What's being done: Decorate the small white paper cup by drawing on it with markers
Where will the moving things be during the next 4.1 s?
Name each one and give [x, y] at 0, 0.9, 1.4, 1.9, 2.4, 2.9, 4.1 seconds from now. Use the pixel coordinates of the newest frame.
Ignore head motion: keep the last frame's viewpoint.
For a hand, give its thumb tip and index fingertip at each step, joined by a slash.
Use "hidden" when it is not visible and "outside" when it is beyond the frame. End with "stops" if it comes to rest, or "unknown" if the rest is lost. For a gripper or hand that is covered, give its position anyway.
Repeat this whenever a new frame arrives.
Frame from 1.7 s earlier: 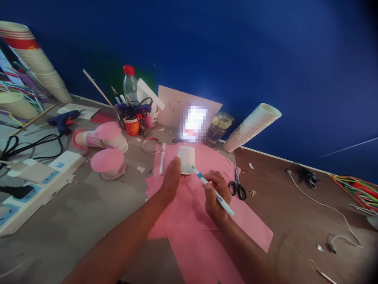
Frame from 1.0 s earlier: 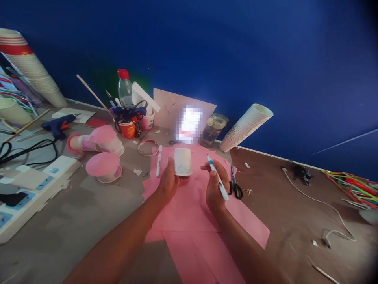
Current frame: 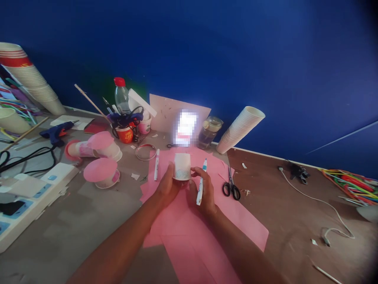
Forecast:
white marker with blue band: [202, 182] [208, 182] [210, 194] [208, 194] [211, 190] [211, 188] [209, 192]
left hand: [172, 160]/[188, 167] [177, 162]/[183, 165] [177, 162]/[180, 166] [179, 164]/[180, 166] [179, 164]/[182, 165] [179, 164]/[182, 165] [179, 165]/[181, 160]
right hand: [192, 180]/[195, 169] [199, 180]/[202, 167] [200, 184]/[193, 181] [197, 182]/[194, 179] [200, 179]/[199, 178] [201, 178]/[200, 178] [198, 181]/[196, 180]

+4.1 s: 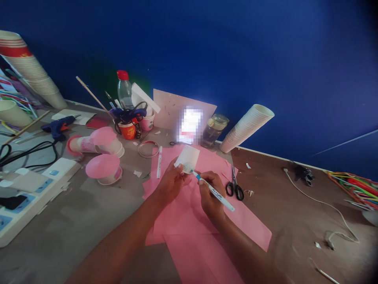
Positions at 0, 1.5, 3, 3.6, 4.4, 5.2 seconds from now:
white marker with blue band: [214, 192] [210, 193] [213, 184] [215, 180] [219, 180] [212, 186]

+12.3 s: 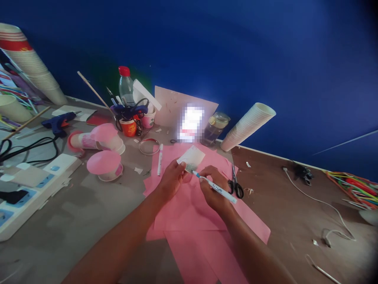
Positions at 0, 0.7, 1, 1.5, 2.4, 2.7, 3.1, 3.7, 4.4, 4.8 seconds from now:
white marker with blue band: [214, 186] [214, 188] [212, 189] [213, 187] [216, 185] [215, 186] [217, 185] [216, 182] [213, 178] [216, 177]
left hand: [185, 161]/[188, 160] [186, 161]/[189, 161] [185, 161]/[188, 160] [185, 161]/[188, 160] [183, 159]/[187, 161] [184, 159]/[188, 162] [184, 158]/[187, 162] [182, 158]/[185, 160] [174, 154]/[190, 160] [185, 160]/[196, 165]
right hand: [204, 177]/[200, 177] [203, 179]/[199, 177] [202, 180]/[197, 178] [202, 179]/[196, 178] [203, 178]/[198, 178] [201, 179]/[196, 178] [202, 178]/[196, 178] [203, 176]/[200, 175] [202, 172]/[208, 163] [204, 174]/[212, 159]

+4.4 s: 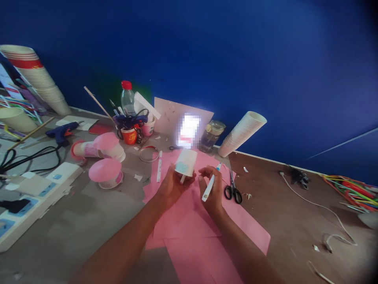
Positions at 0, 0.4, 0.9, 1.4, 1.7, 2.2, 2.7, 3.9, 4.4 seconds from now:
small white paper cup: [186, 163] [194, 166] [191, 166] [190, 167] [190, 168] [190, 168] [190, 167] [191, 161] [191, 163]
white marker with blue band: [211, 184] [214, 183] [212, 181] [209, 182] [209, 181] [207, 182] [210, 180] [218, 188] [218, 187]
left hand: [173, 161]/[189, 166] [183, 166]/[194, 171] [191, 172]/[195, 174] [190, 171]/[193, 169] [197, 182]/[196, 169] [198, 181]/[195, 170] [195, 177]/[194, 170] [188, 168]/[192, 166] [187, 168]/[192, 169]
right hand: [200, 177]/[205, 169] [202, 180]/[209, 165] [203, 174]/[205, 166] [198, 177]/[200, 169] [198, 178]/[200, 169] [197, 178]/[200, 169] [201, 176]/[204, 166] [206, 178]/[204, 176] [204, 178]/[201, 179]

